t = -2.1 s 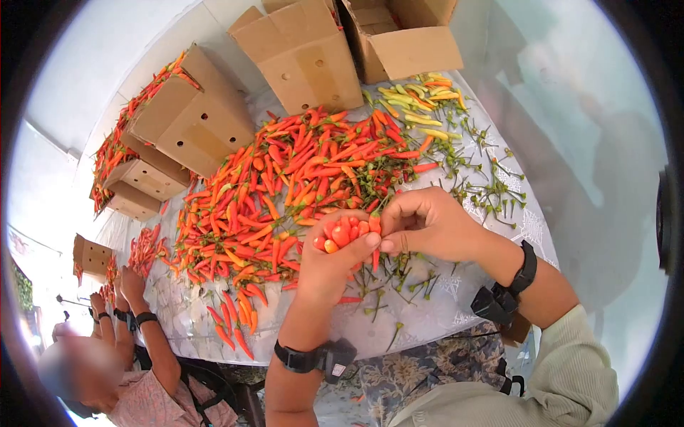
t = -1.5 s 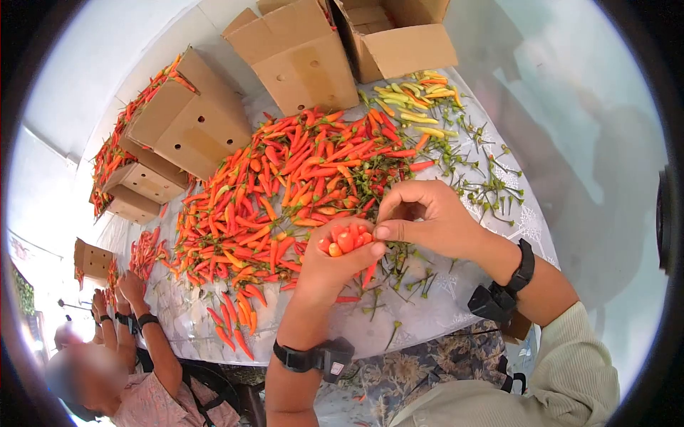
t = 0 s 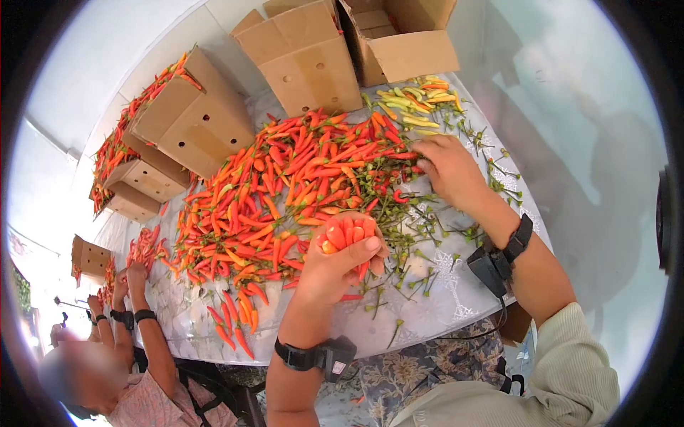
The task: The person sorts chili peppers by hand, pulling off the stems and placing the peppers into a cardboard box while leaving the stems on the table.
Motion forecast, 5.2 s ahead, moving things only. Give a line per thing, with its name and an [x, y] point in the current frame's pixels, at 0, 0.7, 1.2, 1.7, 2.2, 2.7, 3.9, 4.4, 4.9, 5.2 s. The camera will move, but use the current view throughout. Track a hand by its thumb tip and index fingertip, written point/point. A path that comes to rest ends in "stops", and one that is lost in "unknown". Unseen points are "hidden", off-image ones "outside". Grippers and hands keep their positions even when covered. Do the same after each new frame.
bunch of red-orange chili peppers: [348, 236] [339, 226] [327, 226] [354, 235] [351, 235] [327, 226] [341, 228] [348, 233] stops
red chili pepper: [418, 169] [416, 192] [370, 231] [383, 237] [379, 234] hidden hidden hidden hidden hidden
left hand: [376, 239]/[372, 229] [362, 222]/[356, 213] [347, 213]/[343, 205] [387, 245]/[374, 222] [383, 246]/[370, 218] [355, 228]/[347, 215] [371, 231]/[359, 210] [383, 240]/[369, 221] [381, 237]/[372, 226] [382, 239]/[373, 226]
right hand: [423, 162]/[418, 151] [419, 184]/[420, 172] [388, 207]/[383, 211] [383, 224]/[390, 227] [395, 195]/[397, 210] [422, 193]/[429, 184] [381, 232]/[379, 221] [388, 233]/[385, 232] [387, 227]/[395, 225] [389, 230]/[395, 224]

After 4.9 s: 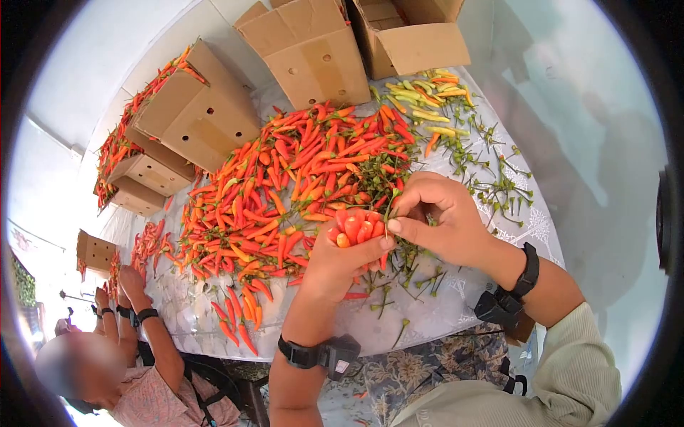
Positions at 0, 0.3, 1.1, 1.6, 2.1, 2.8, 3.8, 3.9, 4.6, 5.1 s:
bunch of red-orange chili peppers: [355, 228] [355, 227] [313, 224] [319, 224] [324, 223] [330, 222] [338, 220] [336, 220] [341, 224] [353, 229]
red chili pepper: hidden hidden hidden [425, 190] [427, 207] [426, 217] hidden hidden hidden hidden
orange chili pepper: hidden hidden hidden hidden hidden hidden hidden [431, 178] [401, 211] [385, 241]
left hand: [389, 237]/[380, 224] [390, 239]/[381, 224] [313, 209]/[322, 198] [323, 213]/[327, 201] [337, 215]/[336, 203] [355, 224]/[347, 208] [362, 229]/[356, 203] [356, 231]/[354, 203] [371, 232]/[359, 206] [383, 240]/[374, 215]
right hand: [395, 226]/[404, 224] [398, 229]/[404, 224] [385, 196]/[377, 167] [415, 157]/[409, 153] [433, 187]/[404, 139] [430, 208]/[431, 192] [425, 177]/[430, 175] [432, 172]/[440, 171] [402, 213]/[397, 194] [389, 221]/[398, 224]

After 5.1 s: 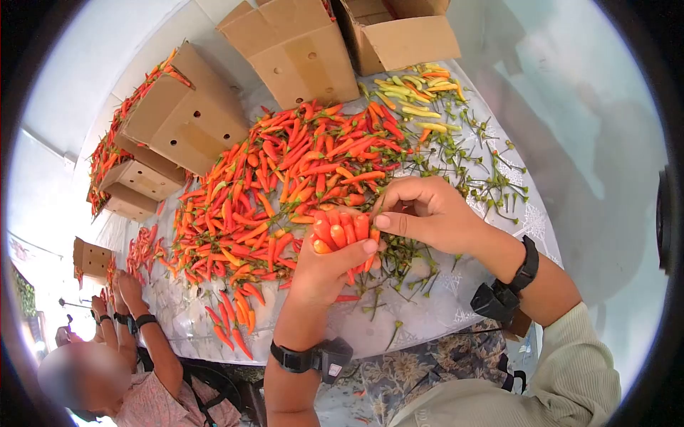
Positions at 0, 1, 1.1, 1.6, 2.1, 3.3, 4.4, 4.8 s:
bunch of red-orange chili peppers: [340, 232] [328, 226] [318, 223] [324, 222] [316, 222] [347, 232] [324, 225] [327, 228]
orange-red chili pepper: [370, 176] [370, 176] [370, 176] [383, 179] [356, 216] [379, 236] hidden hidden
left hand: [371, 243]/[361, 217] [360, 235]/[348, 210] [349, 233]/[337, 208] [353, 228]/[345, 211] [344, 219]/[335, 204] [381, 250]/[377, 223] [359, 239]/[343, 209] [363, 242]/[348, 208]
right hand: [377, 223]/[387, 226] [427, 156]/[426, 149] [425, 156]/[422, 148] [397, 191]/[406, 188] [373, 240]/[384, 231] [388, 226]/[399, 221] [428, 189]/[424, 186] [430, 189]/[422, 184]

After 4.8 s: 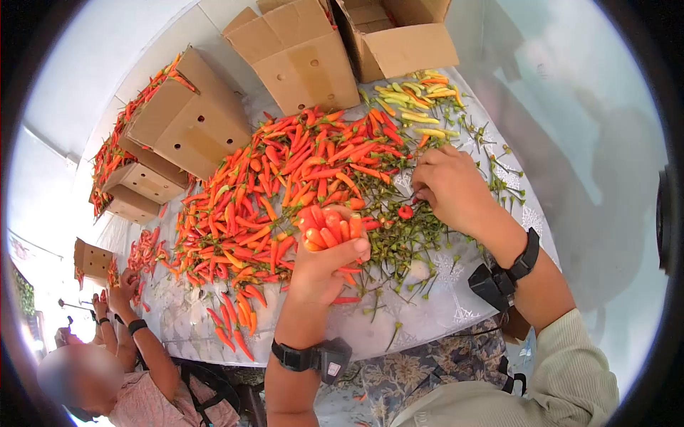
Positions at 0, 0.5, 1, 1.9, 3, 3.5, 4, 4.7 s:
bunch of red-orange chili peppers: [328, 230] [328, 230] [321, 223] [334, 230] [333, 233] [325, 228] [338, 234] [220, 174]
dark red chili pepper: [416, 196] [399, 199] [377, 203] [375, 235] [591, 77] hidden hidden hidden
left hand: [363, 244]/[349, 210] [362, 247]/[348, 214] [350, 231]/[342, 208] [371, 240]/[353, 215] [366, 247]/[350, 222] [363, 241]/[346, 220] [378, 251]/[359, 224] [279, 157]/[227, 159]
right hand: [429, 193]/[421, 188] [414, 178]/[411, 169] [388, 208]/[376, 193] [382, 215]/[386, 226] [586, 112]/[628, 95] [377, 168]/[374, 159] [380, 229]/[378, 224] [400, 164]/[391, 139]

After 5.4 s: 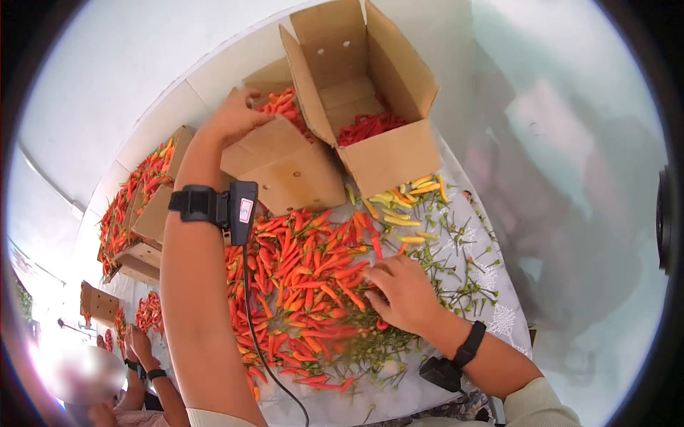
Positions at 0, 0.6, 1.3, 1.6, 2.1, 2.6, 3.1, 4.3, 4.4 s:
heap of red and orange chili peppers: [310, 252] [310, 252] [311, 274] [290, 302] [302, 306] stops
left hand: [269, 111]/[256, 100] [297, 212]/[278, 210] [308, 294]/[297, 270] [257, 318]/[258, 288] [275, 209]/[269, 194] [281, 259]/[280, 254] [247, 343]/[243, 327] [269, 341]/[264, 335] [267, 337]/[265, 329]
right hand: [375, 294]/[371, 273] [365, 296]/[368, 258] [335, 311]/[321, 259] [319, 315]/[305, 297] [305, 237]/[300, 215] [305, 260]/[301, 247] [334, 234]/[331, 225] [324, 335]/[316, 314] [326, 330]/[321, 311]

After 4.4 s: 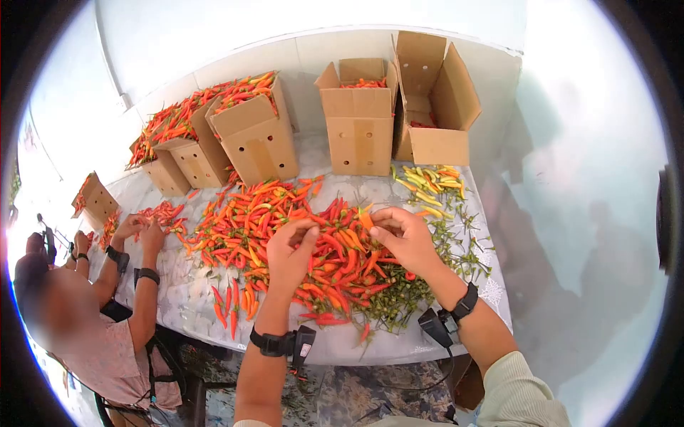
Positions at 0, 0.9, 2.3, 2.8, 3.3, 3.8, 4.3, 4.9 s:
plump orange chili pepper: [367, 221] [367, 247] [352, 231] [335, 224] [358, 246] [360, 249] [339, 232] [327, 233]
small orange chili pepper: hidden hidden hidden [372, 247] [369, 248] [370, 252] [349, 234] [336, 235]
left hand: [316, 231]/[314, 226] [369, 253]/[365, 240] [352, 234]/[352, 227] [336, 224]/[336, 219] [368, 252]/[369, 246] [369, 257]/[371, 250] [351, 237]/[351, 229] [346, 237]/[345, 233]
right hand: [373, 233]/[373, 218] [376, 246]/[380, 245] [371, 252]/[375, 242] [375, 245]/[380, 245] [373, 245]/[376, 244] [375, 243]/[378, 250] [413, 212]/[414, 214] [386, 257]/[384, 247]

